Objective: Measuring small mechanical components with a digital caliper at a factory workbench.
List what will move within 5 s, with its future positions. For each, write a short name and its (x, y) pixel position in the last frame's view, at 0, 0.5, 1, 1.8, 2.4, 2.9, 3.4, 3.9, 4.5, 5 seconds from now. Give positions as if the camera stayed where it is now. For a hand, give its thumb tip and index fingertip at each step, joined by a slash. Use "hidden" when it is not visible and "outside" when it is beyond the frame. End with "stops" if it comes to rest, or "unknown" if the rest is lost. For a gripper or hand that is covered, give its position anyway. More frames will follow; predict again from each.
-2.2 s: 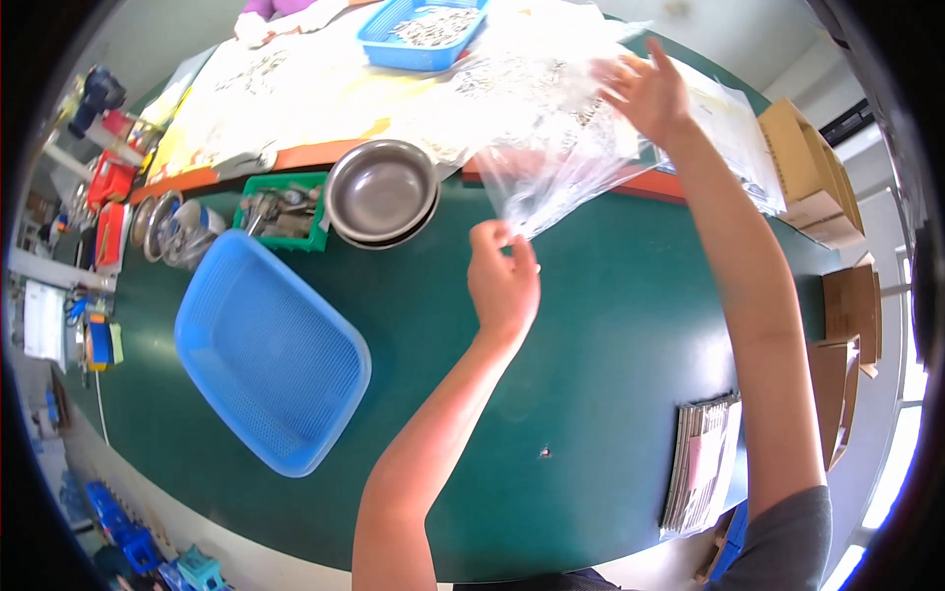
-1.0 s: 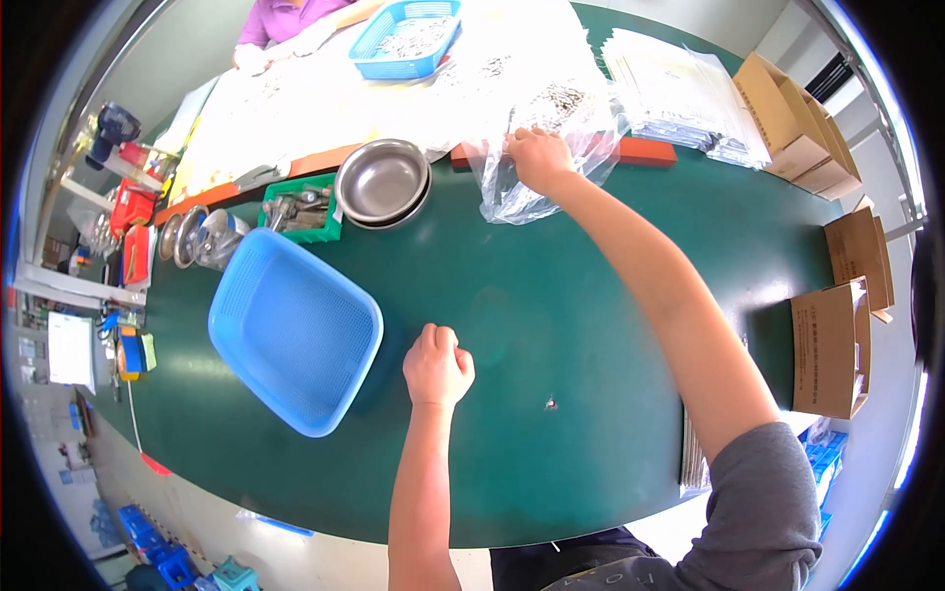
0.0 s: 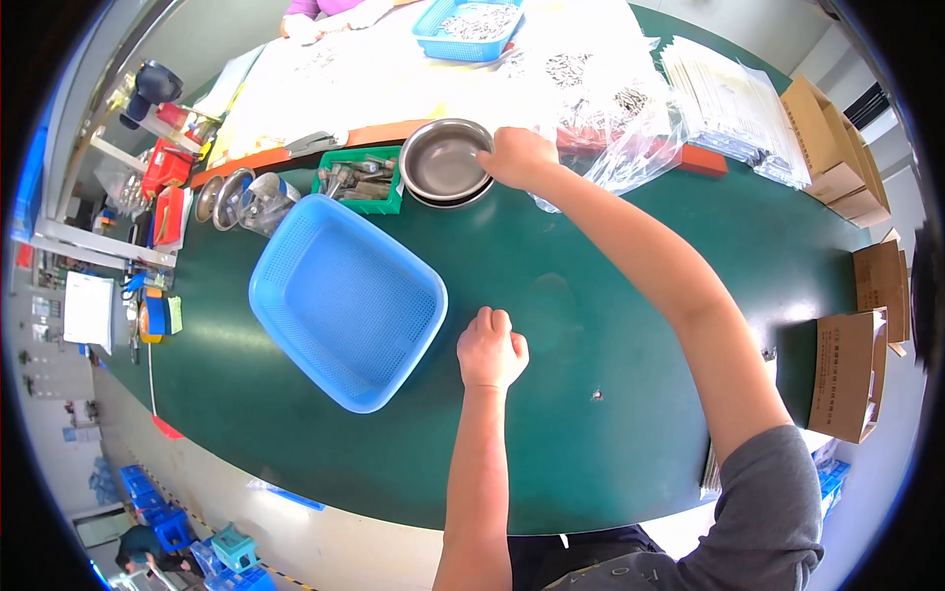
right hand: (481, 156)/(502, 159) (481, 161)/(498, 161) (477, 159)/(497, 165) (485, 147)/(499, 160) (487, 151)/(498, 168) (519, 129)/(534, 136) (561, 120)/(564, 98) (569, 116)/(570, 118) (562, 86)/(562, 67) (578, 67)/(580, 67)

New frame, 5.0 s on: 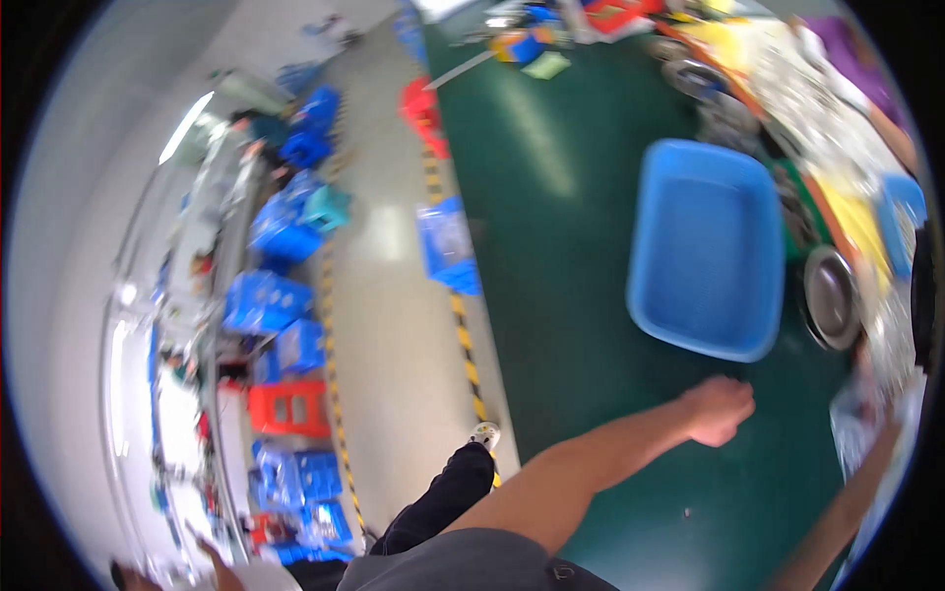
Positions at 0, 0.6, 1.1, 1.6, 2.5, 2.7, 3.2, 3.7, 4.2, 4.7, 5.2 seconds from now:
blue plastic mesh basket: (707, 251) (704, 257) (734, 496) (762, 472) stops
deep stainless steel bowl: (831, 297) (831, 297) (831, 297) (831, 297) (871, 385) (865, 470) hidden (907, 352) (911, 352) (906, 362) (901, 360)
handful of small metal pins: hidden (874, 417) (800, 482) (764, 465) stops
left hand: (726, 426)/(731, 412) (670, 326)/(678, 343) (665, 493)/(654, 492) (703, 353)/(699, 351) (701, 356)/(693, 352) (704, 354)/(698, 352) (696, 358)/(693, 356) (699, 358)/(695, 356) (697, 356)/(694, 354) (776, 314)/(776, 313) (881, 309)/(870, 297)
right hand: (906, 353)/(906, 354) (889, 405)/(885, 412) (798, 471)/(800, 460) (783, 465)/(788, 468) (872, 422)/(861, 416) (866, 496)/(857, 495) unknown

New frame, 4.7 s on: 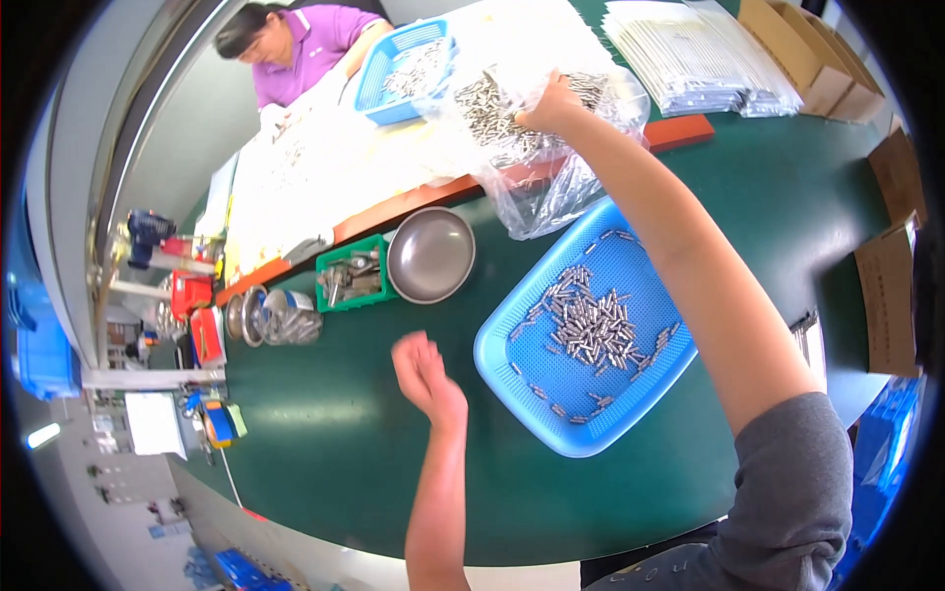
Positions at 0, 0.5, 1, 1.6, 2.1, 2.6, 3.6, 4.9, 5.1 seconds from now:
blue plastic mesh basket: (591, 328) (591, 328) (591, 328) (591, 328) (591, 328) (591, 328) (604, 325) (501, 563) outside
clear plastic bag of metal pins: (537, 133) (550, 127) (579, 121) (616, 183) stops
deep stainless steel bowl: (509, 100) (512, 105) (529, 102) (555, 91) (644, 249) (587, 303) (439, 269) hidden hidden
left hand: (422, 346)/(425, 338) (463, 139)/(454, 153) (483, 87)/(493, 81) (435, 145)/(435, 138) (418, 480)/(405, 463) (428, 480)/(413, 465) (432, 478)/(418, 470) outside outside
right hand: (520, 116)/(554, 69) (519, 127)/(537, 87) (521, 116)/(555, 81) (581, 75)/(573, 87) (688, 252)/(663, 218) (658, 251)/(661, 231) (695, 298)/(697, 261) (544, 569)/(529, 560) outside

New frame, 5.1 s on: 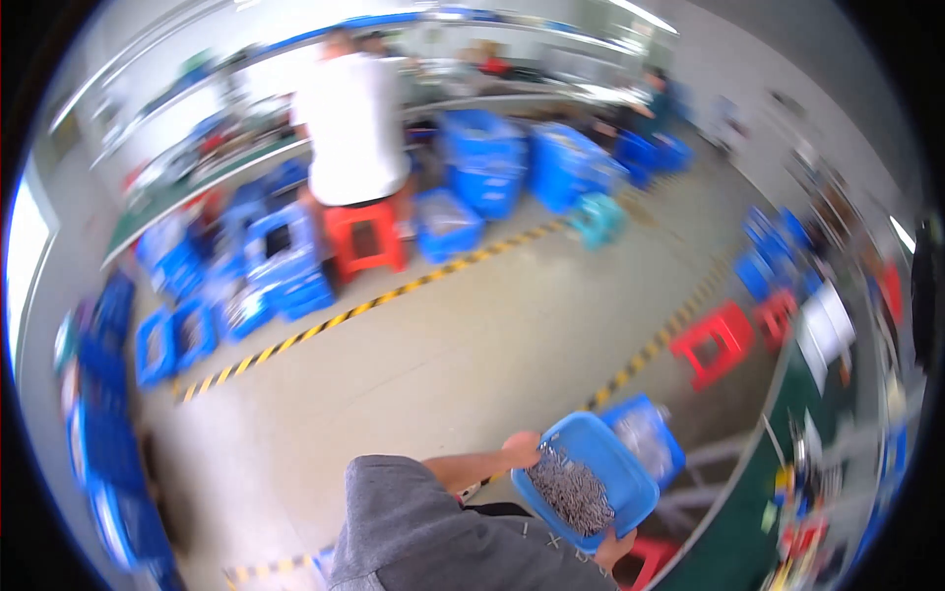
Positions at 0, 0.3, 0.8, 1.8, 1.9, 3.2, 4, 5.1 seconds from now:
blue plastic mesh basket: (585, 482) (518, 360) (663, 335) (718, 254) (725, 260) (791, 356) (816, 415) (816, 415)
left hand: (537, 455)/(540, 450) (453, 358)/(448, 349) (616, 302)/(611, 307) (681, 217)/(679, 226) (692, 225)/(691, 235) (788, 337)/(782, 343) (787, 337)/(784, 336) (794, 336)/(795, 333)
right hand: (611, 528)/(627, 519) (574, 393)/(580, 383) (706, 370)/(709, 365) (723, 264)/(728, 279) (734, 271)/(739, 287) (786, 345)/(786, 369) (797, 413)/(801, 421) (790, 404)/(793, 413)

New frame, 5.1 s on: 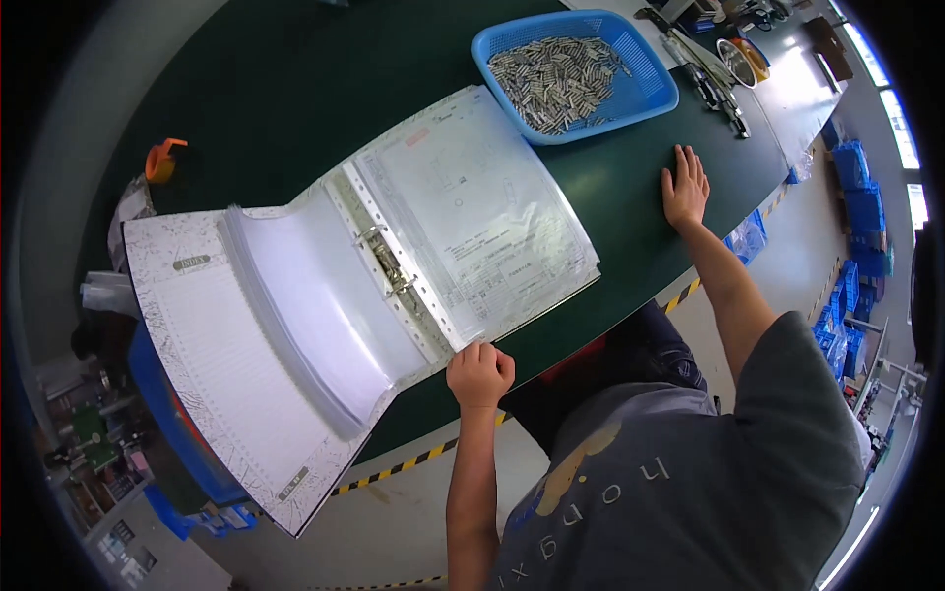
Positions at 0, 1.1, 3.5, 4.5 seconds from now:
left hand: (492, 353)/(488, 363) (455, 423)/(465, 417) (802, 404)/(799, 408) (664, 290)/(633, 279)
right hand: (666, 171)/(681, 147) (685, 227)/(686, 229) unknown

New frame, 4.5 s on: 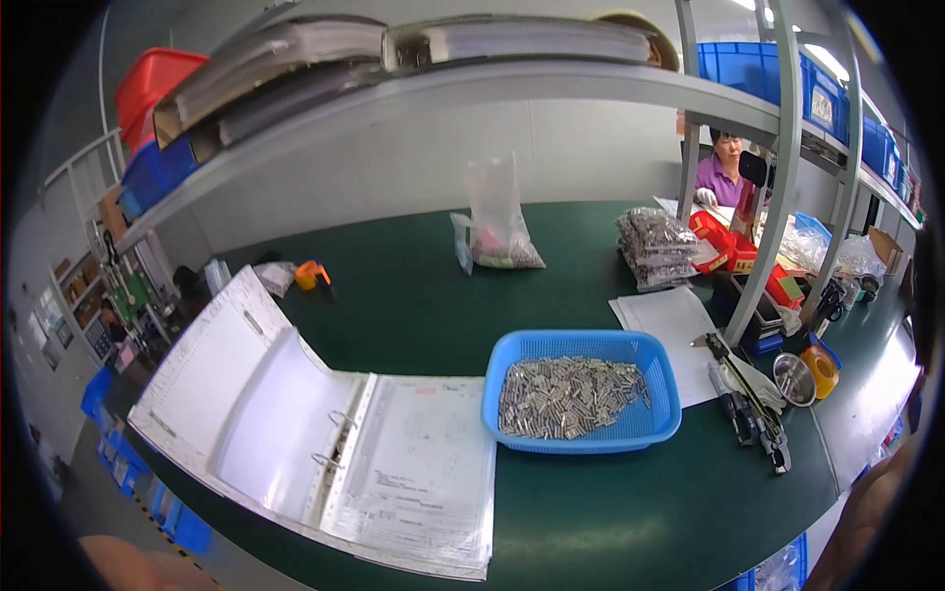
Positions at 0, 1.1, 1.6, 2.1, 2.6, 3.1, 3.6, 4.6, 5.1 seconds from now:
blue plastic mesh basket: (580, 390) (580, 390) (580, 390) (580, 390) (593, 400) (626, 465) (611, 465) stops
digital caliper: (750, 399) (750, 399) (750, 399) (750, 399) (741, 386) (745, 356) (712, 377) (657, 417) (670, 430)
small metal pin: hidden hidden hidden hidden hidden hidden hidden (573, 452) (587, 470)
left hand: (431, 524)/(418, 503) (389, 566)/(387, 537) (402, 584)/(403, 557) (398, 530)/(406, 493) (590, 462)/(577, 457) (617, 542)/(609, 515) (548, 497)/(548, 494) (581, 490)/(578, 482) (581, 476)/(581, 466)

